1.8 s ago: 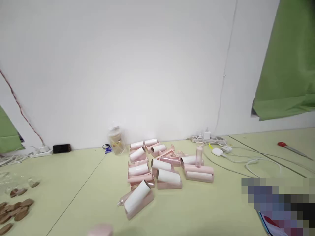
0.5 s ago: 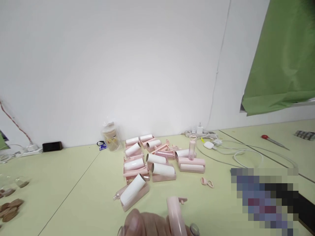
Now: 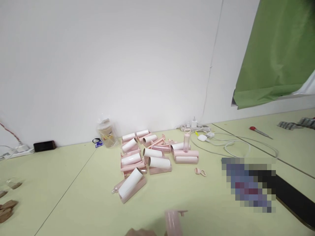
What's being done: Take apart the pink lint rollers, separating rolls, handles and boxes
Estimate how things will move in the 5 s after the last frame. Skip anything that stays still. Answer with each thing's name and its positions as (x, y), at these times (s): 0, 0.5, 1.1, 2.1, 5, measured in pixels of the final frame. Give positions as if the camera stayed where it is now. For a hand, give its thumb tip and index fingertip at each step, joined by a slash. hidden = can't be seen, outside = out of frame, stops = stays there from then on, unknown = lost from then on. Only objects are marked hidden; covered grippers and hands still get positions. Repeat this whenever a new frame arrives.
pink roller holder: (201, 193) (226, 184) (187, 181) (161, 162) (158, 162)
clear roller handle: hidden hidden (178, 197) (159, 168) (158, 169)
pink heart-shaped loop: (200, 172) (200, 172) (195, 170) (173, 163) (173, 163)
pink roller holder: (186, 153) (186, 153) (186, 153) (190, 148) hidden
white lint roll: (187, 159) (187, 159) (187, 159) (191, 156) (161, 204)
clear pink roller cover: (187, 162) (187, 162) (187, 162) (191, 158) (173, 192)
clear roller handle: (187, 142) (187, 142) (187, 142) (203, 137) hidden
pink heart-shaped loop: (188, 133) (188, 133) (188, 133) (208, 128) hidden
slim grey screwdriver: hidden (216, 195) (197, 179) (201, 143) hidden
white lint roll in clear cover: (160, 164) (160, 164) (160, 164) (156, 153) (156, 152)
white lint roll in clear cover: (153, 153) (153, 153) (153, 153) (151, 145) (151, 145)

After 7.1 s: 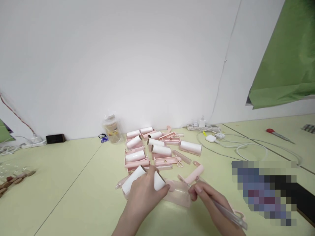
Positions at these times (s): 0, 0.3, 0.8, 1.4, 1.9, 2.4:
pink roller holder: (193, 175) (193, 175) (193, 175) (193, 175) (193, 175) (199, 171)
white lint roll: (157, 180) (177, 174) (175, 170) (165, 167) (176, 191) (168, 175)
clear pink roller cover: (177, 194) (177, 194) (177, 194) (177, 194) (180, 203) (170, 185)
clear roller handle: hidden hidden hidden (212, 191) (212, 191) (223, 194)
pink heart-shaped loop: (238, 216) (238, 216) (238, 216) (238, 216) (238, 216) (249, 220)
slim grey screwdriver: (224, 210) (205, 169) (178, 156) (204, 166) (230, 175) (215, 183)
left hand: (167, 185)/(160, 175) (185, 177)/(181, 167) (185, 170)/(180, 160) (173, 160)/(163, 153) (188, 206)/(187, 187) (178, 180)/(175, 161)
right hand: (196, 185)/(194, 194) (184, 159)/(192, 169) (183, 157)/(178, 149) (166, 186)/(163, 168) (200, 152)/(200, 154) (209, 185)/(213, 185)

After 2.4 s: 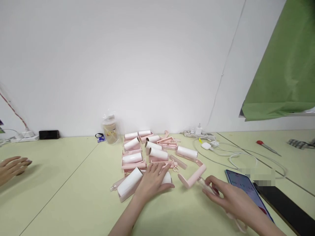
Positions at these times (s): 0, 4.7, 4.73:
pink roller holder: (195, 176) (205, 174) (202, 173)
white lint roll: (164, 178) (157, 175) (157, 175)
clear pink roller cover: (166, 188) (157, 182) (157, 182)
clear roller handle: (217, 199) (199, 212) (201, 211)
pink heart-shaped loop: (240, 224) (195, 178) (192, 175)
slim grey screwdriver: (209, 188) (205, 174) (203, 171)
left hand: (175, 184)/(172, 165) (192, 212)/(194, 206) (192, 212)/(194, 206)
right hand: (204, 191)/(207, 191) (201, 177)/(207, 177) (199, 177)/(205, 175)

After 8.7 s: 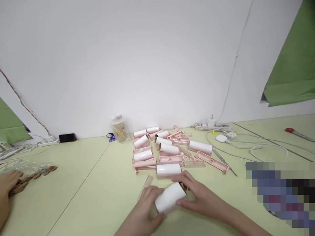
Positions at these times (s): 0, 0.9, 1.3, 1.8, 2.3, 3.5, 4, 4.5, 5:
white lint roll: (170, 197) (211, 184) (209, 183) (207, 173) (174, 177) (155, 175) (167, 186) (161, 186) (164, 181)
clear pink roller cover: (172, 209) (180, 193) stops
pink roller holder: (145, 163) (147, 162) (159, 168) (148, 176) (138, 183) stops
round pink end cap: hidden (174, 197) (174, 197) (174, 197) (174, 197) hidden (174, 168) (164, 165) (157, 165)
left hand: (161, 214)/(167, 193) (142, 165)/(147, 163) (154, 159)/(161, 158) unknown
right hand: (181, 202)/(173, 184) (205, 172)/(200, 165) (208, 161)/(200, 161) (201, 169)/(202, 160) (178, 167)/(173, 159) (173, 185)/(170, 189) (180, 172)/(172, 167) (183, 182)/(178, 177) (192, 208)/(182, 199)

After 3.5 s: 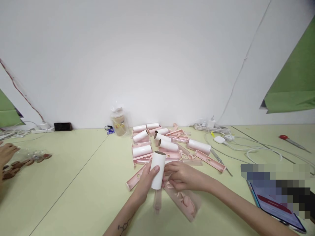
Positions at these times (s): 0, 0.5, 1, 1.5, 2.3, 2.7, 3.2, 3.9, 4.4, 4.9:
white lint roll: (157, 170) (169, 183) (163, 182) (166, 178) (159, 170) (162, 173) (165, 174) (190, 175) (203, 166) (184, 175)
pink roller holder: (137, 178) (137, 178) (137, 178) (137, 178) (137, 178) (137, 178) (137, 178) (146, 169) (140, 167) (172, 177)
round pink end cap: hidden (176, 164) (166, 161) (158, 161) (150, 157) hidden hidden hidden hidden hidden
round pink end cap: (190, 209) (190, 209) (190, 209) (185, 197) (178, 178) (173, 181) (171, 189) (190, 194) (205, 180) (179, 194)
left hand: (160, 165)/(162, 168) (174, 178)/(175, 177) (165, 171)/(160, 158) (165, 168)/(159, 162) (153, 160)/(153, 160) (155, 163)/(155, 165) (158, 164)/(159, 164) (154, 167)/(154, 162) (147, 165)/(147, 164) (168, 165)/(171, 162)
right hand: (172, 181)/(169, 185) (181, 169)/(173, 163) (184, 179)/(179, 174) (189, 204)/(179, 195) (185, 179)/(176, 177) (177, 181)/(173, 174) (178, 188)/(176, 185) (188, 192)/(191, 161) (207, 179)/(204, 151) (182, 193)/(185, 170)

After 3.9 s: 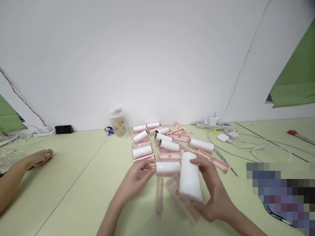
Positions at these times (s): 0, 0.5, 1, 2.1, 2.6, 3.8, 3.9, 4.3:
white lint roll: (190, 177) (204, 168) (185, 178) (183, 207) (181, 215) (166, 181) (166, 181) (166, 184)
pink roller holder: (145, 172) (140, 170) (172, 180) (182, 213) (204, 207) (171, 192) (172, 192) (172, 194)
round pink end cap: hidden hidden hidden hidden (202, 208) (179, 171) stops
round pink end cap: (191, 199) (206, 183) (180, 198) hidden hidden (152, 194) (153, 194) (153, 197)
left hand: (153, 169)/(154, 164) (146, 167)/(147, 166) (167, 167)/(171, 164) (176, 188)/(196, 206) (176, 210)/(187, 207) (172, 190)/(179, 179) (172, 192)/(178, 180) (171, 196)/(179, 178)
right hand: (190, 196)/(192, 162) (209, 183)/(205, 151) (183, 197)/(186, 173) (208, 192)/(192, 184) (208, 219)/(199, 206) (188, 182)/(181, 185) (188, 182)/(181, 185) (191, 184)/(180, 187)

